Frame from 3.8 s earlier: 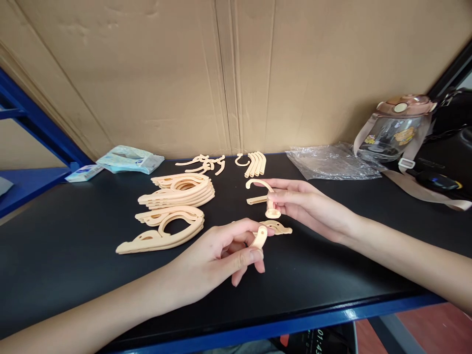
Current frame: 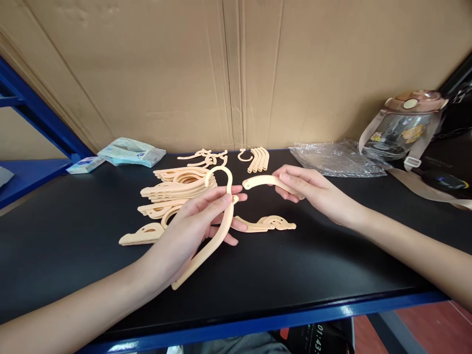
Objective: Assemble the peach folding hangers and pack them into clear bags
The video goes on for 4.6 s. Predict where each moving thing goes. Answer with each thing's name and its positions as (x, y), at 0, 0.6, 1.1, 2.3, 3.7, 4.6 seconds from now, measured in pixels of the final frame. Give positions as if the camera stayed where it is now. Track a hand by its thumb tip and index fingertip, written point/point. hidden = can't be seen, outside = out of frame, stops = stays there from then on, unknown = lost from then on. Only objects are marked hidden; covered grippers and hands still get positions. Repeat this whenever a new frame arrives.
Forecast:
peach hanger hook: (229, 176) (235, 178) (248, 183) (249, 179) (239, 189) (277, 178)
peach curved hanger arm: (210, 249) (211, 251) (217, 256) (221, 242) (259, 224) (287, 200)
peach curved hanger arm: (271, 181) (270, 200) (268, 213) (267, 214) (243, 181) (279, 173)
left hand: (237, 197)/(245, 189) (241, 198)/(248, 190) (252, 208)/(260, 198) (247, 205)/(255, 196) (254, 237)/(262, 203) (249, 236)/(250, 193)
right hand: (277, 177)/(273, 191) (267, 207)/(272, 213) (266, 223)/(264, 220) (265, 221)/(267, 221) (275, 198)/(271, 187) (295, 205)/(294, 208)

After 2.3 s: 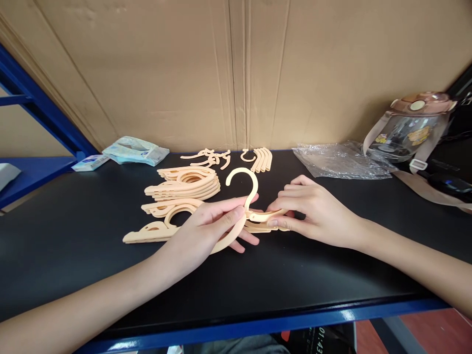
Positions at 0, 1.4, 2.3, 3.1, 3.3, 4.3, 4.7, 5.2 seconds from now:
peach hanger hook: (254, 179) (243, 189) (282, 179) (277, 189) (278, 189) (266, 184) (274, 184) (290, 183)
peach curved hanger arm: (224, 242) (263, 225) (291, 201) (300, 210) (295, 215) (276, 228) (270, 235) (267, 239)
peach curved hanger arm: (271, 214) (247, 181) (282, 174) (278, 185) (281, 185) (272, 181) (282, 181) (302, 183)
peach notched hanger extension: (263, 227) (263, 227) (263, 227) (257, 218) (250, 231) (245, 236) (247, 239) (249, 247)
left hand: (251, 206)/(259, 196) (258, 237)/(266, 204) (252, 237)/(254, 193) (239, 208)/(249, 209) (265, 238)/(256, 227) (269, 250)/(238, 247) (259, 246)/(241, 254) (252, 249)/(240, 257)
right hand: (269, 222)/(270, 221) (280, 199)/(275, 188) (300, 206)/(298, 209) (284, 227)/(269, 214) (270, 232)/(263, 227) (279, 237)/(273, 237) (276, 241)/(273, 241) (274, 242)/(270, 245)

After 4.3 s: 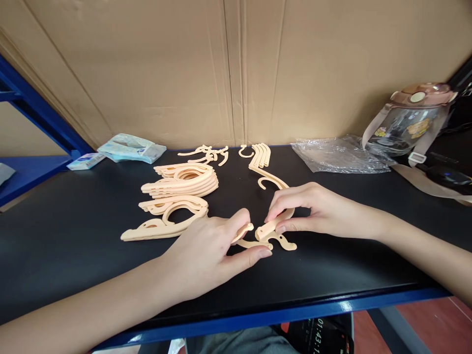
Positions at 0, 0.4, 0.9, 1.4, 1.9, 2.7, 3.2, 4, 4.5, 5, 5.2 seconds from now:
peach hanger hook: (263, 179) (272, 179) (287, 178) (279, 181) (294, 191) (285, 185) (284, 184) (259, 212) (255, 209) stops
peach curved hanger arm: (274, 223) (268, 230) (265, 234) (263, 241) (288, 235) (268, 224) (267, 220) (251, 201) (250, 200) (246, 201) (245, 199)
peach curved hanger arm: (269, 176) (280, 176) (300, 178) (295, 179) (302, 191) (299, 192) (297, 192) (265, 225) (260, 225) (269, 233) (272, 236)
peach notched hanger extension: (243, 231) (245, 234) (247, 242) (245, 247) (247, 224) (249, 193) (254, 196) (260, 201) (259, 202) (255, 200) (257, 197)
peach notched hanger extension: (265, 243) (265, 243) (265, 243) (265, 243) (265, 243) (265, 243) (265, 243) (265, 243) (305, 254) (288, 185) (287, 185)
left hand: (267, 244)/(236, 242) (257, 241)/(239, 249) (251, 244)/(238, 253) (258, 252)/(255, 240) (239, 234)/(259, 239) (249, 222)/(256, 199) (253, 224)/(260, 213) (256, 230)/(257, 225) (236, 223)/(262, 223) (257, 238)/(264, 235) (256, 240)/(264, 240)
right hand: (277, 231)/(271, 232) (274, 236)/(271, 236) (272, 237)/(268, 240) (275, 243)/(265, 245) (294, 185)/(297, 179) (294, 183)/(288, 178) (292, 184)/(292, 188) (273, 223)/(276, 218) (288, 231)/(283, 240) (299, 197)/(290, 199) (297, 196)/(292, 202)

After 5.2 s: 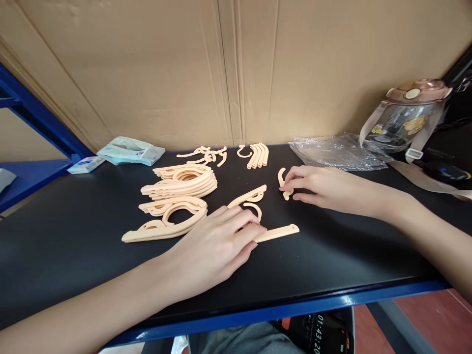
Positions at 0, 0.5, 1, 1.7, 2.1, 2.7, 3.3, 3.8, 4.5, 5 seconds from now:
peach hanger hook: (255, 206) (248, 199) (244, 195) (240, 192) (239, 193) (243, 196) (243, 203) (246, 208) (259, 204) (258, 200)
peach curved hanger arm: (243, 199) (239, 194) (237, 193) (232, 189) (230, 190) (228, 190) (226, 188) (225, 187) (230, 180) (241, 185)
peach curved hanger arm: (269, 234) (274, 236) (257, 225) (255, 220) (254, 221) (254, 222) (251, 226) (259, 232) (274, 224) (280, 225)
peach notched hanger extension: (254, 197) (254, 194) (254, 192) (246, 186) (245, 186) (242, 185) (239, 182) (236, 180) (234, 180) (246, 183)
peach notched hanger extension: (284, 184) (283, 195) (277, 211) (297, 215) (295, 217) (300, 227) (282, 226) (288, 233) (288, 199) (281, 206)
left hand: (253, 239)/(262, 238) (271, 242)/(273, 233) (268, 231)/(266, 229) (266, 225)/(264, 226) (265, 226)/(267, 218) (266, 226)/(274, 219) (266, 230)/(270, 216) (273, 238)/(272, 224) (257, 215)/(262, 198) (258, 222)/(256, 201)
right hand: (294, 195)/(289, 201) (287, 202)/(294, 205) (280, 213)/(285, 229) (277, 204)/(284, 235) (282, 216)/(289, 234) (283, 227)/(278, 244) (284, 239)/(300, 246) (287, 251)/(295, 255) (302, 215)/(299, 226) (298, 210)/(293, 220)

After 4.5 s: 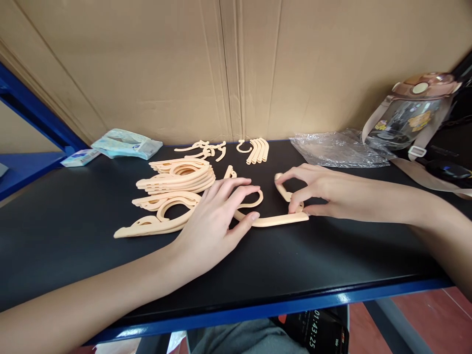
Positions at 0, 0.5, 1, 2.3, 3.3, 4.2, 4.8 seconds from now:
peach hanger hook: (258, 201) (257, 196) (281, 204) (248, 222) hidden hidden hidden
peach curved hanger arm: (229, 175) (240, 180) (258, 220) (264, 207) hidden hidden hidden
peach curved hanger arm: (273, 221) (280, 222) (293, 217) (264, 242) (170, 225) (171, 225) (158, 226)
peach notched hanger extension: (233, 175) (245, 179) hidden hidden hidden hidden hidden
peach notched hanger extension: (288, 196) (281, 202) (285, 200) (245, 236) (140, 221) stops
left hand: (256, 212)/(262, 194) (257, 218)/(255, 197) (239, 213)/(268, 200) (267, 248)/(267, 208) (159, 226)/(180, 194) (178, 233)/(197, 206) (259, 247)/(273, 224)

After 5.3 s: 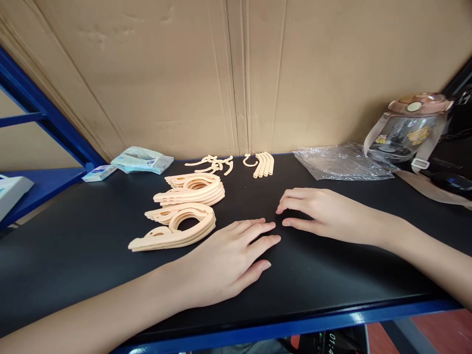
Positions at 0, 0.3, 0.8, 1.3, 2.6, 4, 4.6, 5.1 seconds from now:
peach hanger hook: hidden hidden hidden (227, 186) (265, 241) stops
peach notched hanger extension: hidden hidden hidden hidden (235, 162) (250, 207) (265, 218) (265, 218)
peach notched hanger extension: hidden hidden hidden hidden (226, 156) (269, 198) stops
pair of peach hanger arms: (268, 164) (268, 164) (268, 164) (268, 164) (268, 164) (272, 164) (296, 185) (284, 189)
left hand: (267, 263)/(281, 241) (266, 262)/(279, 241) (266, 263)/(279, 241) (266, 262)/(279, 241) (266, 258)/(271, 227) (275, 271)/(274, 224) (281, 267)/(271, 218) (275, 265)/(277, 226)
right hand: (285, 222)/(278, 218) (274, 202)/(270, 201) (217, 173)/(206, 174) (228, 181)/(230, 184) (233, 156)/(232, 156) (275, 180)/(271, 177) (293, 188)/(297, 184) (288, 207)/(276, 195)

